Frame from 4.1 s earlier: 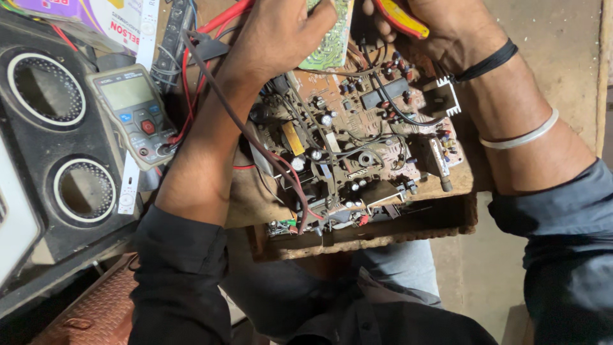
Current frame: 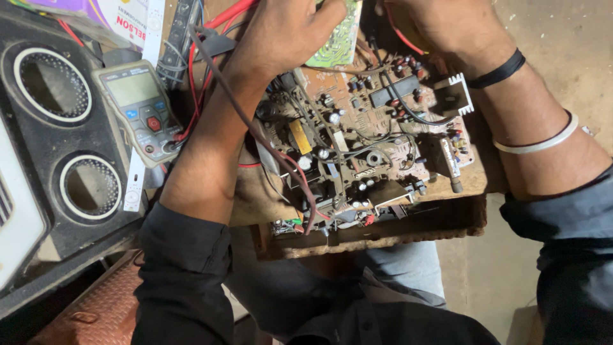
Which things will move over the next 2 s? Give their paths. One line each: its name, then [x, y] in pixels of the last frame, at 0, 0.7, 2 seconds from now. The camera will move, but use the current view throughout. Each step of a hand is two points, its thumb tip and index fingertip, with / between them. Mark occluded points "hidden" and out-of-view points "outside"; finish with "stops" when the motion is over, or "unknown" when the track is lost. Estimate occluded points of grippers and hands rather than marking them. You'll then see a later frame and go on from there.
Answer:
red and yellow handled cutting pliers: [402, 34] outside outside
small green circuit board: [334, 36] [349, 21] [344, 22]
left hand: outside/[317, 2] outside outside
right hand: outside/[378, 2] outside outside

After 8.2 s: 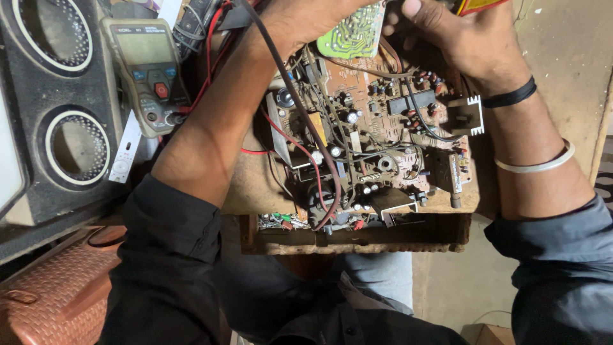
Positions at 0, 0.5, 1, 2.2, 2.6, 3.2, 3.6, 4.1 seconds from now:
red and yellow handled cutting pliers: [471, 6] [469, 10] [479, 0] outside outside outside outside outside
small green circuit board: [351, 31] hidden hidden [368, 4] [361, 9] stops
right hand: [407, 8]/[403, 5] [410, 16]/[408, 11] [409, 8]/outside [435, 15]/outside [434, 13]/outside [425, 11]/outside [426, 18]/outside [427, 9]/outside

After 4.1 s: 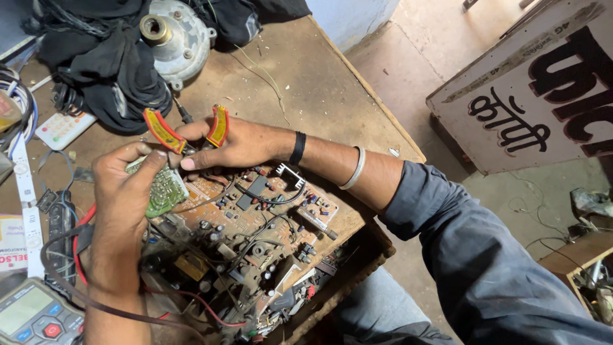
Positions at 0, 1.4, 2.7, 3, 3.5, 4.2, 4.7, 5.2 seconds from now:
small green circuit board: [160, 186] [162, 188] [162, 188] [162, 186] [163, 187] [162, 186] [157, 173] [152, 167]
left hand: [163, 153]/[168, 155] [167, 153]/[173, 150] [167, 152]/[171, 150] [167, 153]/[173, 151] [169, 154]/[174, 151] [169, 152]/[172, 148] [152, 157]/[130, 131] [141, 158]/[127, 123]
right hand: [181, 168]/[164, 159] [182, 170]/[173, 162] [185, 172]/[176, 169] [184, 172]/[175, 168] [183, 172]/[173, 163] [187, 173]/[179, 171] [180, 163]/[170, 158] [179, 155]/[162, 145]

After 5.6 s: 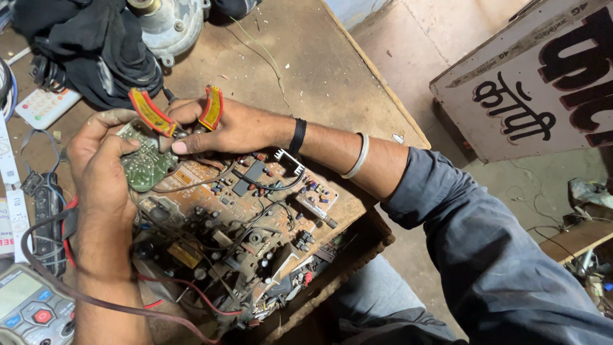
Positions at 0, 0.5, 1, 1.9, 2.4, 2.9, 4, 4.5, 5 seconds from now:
red and yellow handled cutting pliers: [182, 123] [179, 123] [178, 124] [181, 117] [179, 113] [182, 103] [180, 111] [181, 117] [180, 118]
left hand: [133, 143]/[135, 119] [133, 144]/[141, 122] [139, 147]/[146, 126] [136, 141]/[112, 104] [127, 141]/[86, 102] [124, 143]/[89, 107] [154, 137]/[151, 129] stops
right hand: [175, 153]/[163, 149] [174, 154]/[163, 149] [174, 155]/[161, 145] [171, 144]/[159, 138] [167, 135]/[155, 130] [176, 126]/[170, 126] [172, 136]/[157, 130] [173, 143]/[155, 132] [171, 145]/[160, 134]

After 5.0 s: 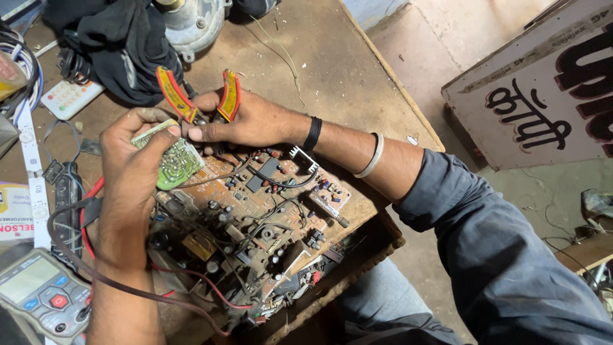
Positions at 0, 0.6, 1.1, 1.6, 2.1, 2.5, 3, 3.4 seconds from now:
red and yellow handled cutting pliers: [200, 110] [201, 109] [203, 109] [200, 114] [202, 118] [201, 123] [202, 121] [198, 116]
right hand: [191, 136]/[180, 125] [192, 141]/[180, 121] [194, 143]/[182, 125] [194, 146]/[183, 130] [197, 148]/[186, 134] [197, 153]/[187, 144] [197, 151]/[186, 141] [194, 146]/[184, 134]

